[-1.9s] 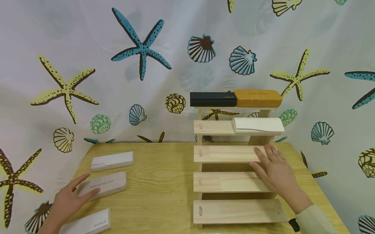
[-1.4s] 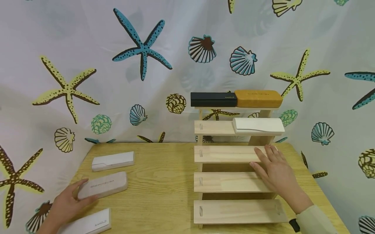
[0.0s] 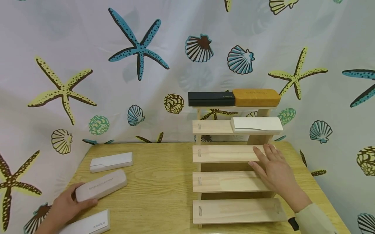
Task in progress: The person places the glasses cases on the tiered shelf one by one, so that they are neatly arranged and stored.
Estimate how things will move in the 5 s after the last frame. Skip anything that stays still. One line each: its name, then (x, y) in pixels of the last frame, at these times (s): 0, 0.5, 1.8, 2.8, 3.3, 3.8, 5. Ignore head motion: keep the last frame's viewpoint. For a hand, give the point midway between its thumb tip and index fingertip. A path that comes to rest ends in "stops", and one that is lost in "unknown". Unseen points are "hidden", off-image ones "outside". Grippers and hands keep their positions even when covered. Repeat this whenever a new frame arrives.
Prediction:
light gray rounded glasses case: (101, 186) (106, 178) (136, 150) (170, 132) (181, 128) (197, 125) (209, 124)
left hand: (92, 182) (94, 175) (123, 151) (153, 134) (163, 130) (176, 125) (187, 122)

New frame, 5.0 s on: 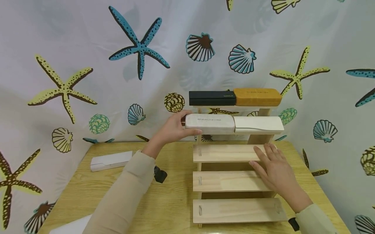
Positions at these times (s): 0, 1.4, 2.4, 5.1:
left hand: (188, 122) (190, 121) (159, 137) unknown

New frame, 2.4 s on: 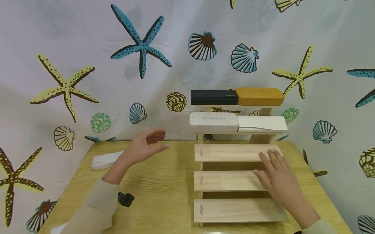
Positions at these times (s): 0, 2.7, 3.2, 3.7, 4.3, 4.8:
white glasses case with logo: (59, 229) hidden hidden (98, 205) (138, 180) (172, 166)
right hand: (241, 158) (238, 177) stops

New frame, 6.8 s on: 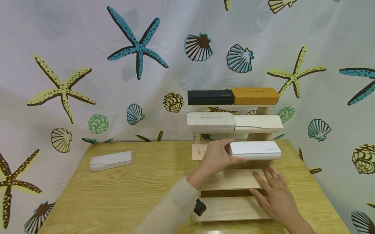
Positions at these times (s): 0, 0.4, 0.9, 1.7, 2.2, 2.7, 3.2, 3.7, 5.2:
left hand: (226, 149) (230, 149) (230, 146) (226, 143) (200, 144) (150, 145) (112, 150) (101, 154) (102, 162)

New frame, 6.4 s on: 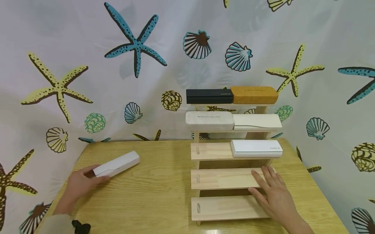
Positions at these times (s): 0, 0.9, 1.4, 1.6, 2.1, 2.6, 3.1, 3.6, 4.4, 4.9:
white glasses case with angled flap: (117, 165) (139, 155) (157, 152) (165, 151) (177, 148) (190, 148) (203, 150) (207, 149) stops
left hand: (104, 165) (121, 155) (138, 151) (144, 149) (155, 146) (167, 146) (178, 146) (183, 146) stops

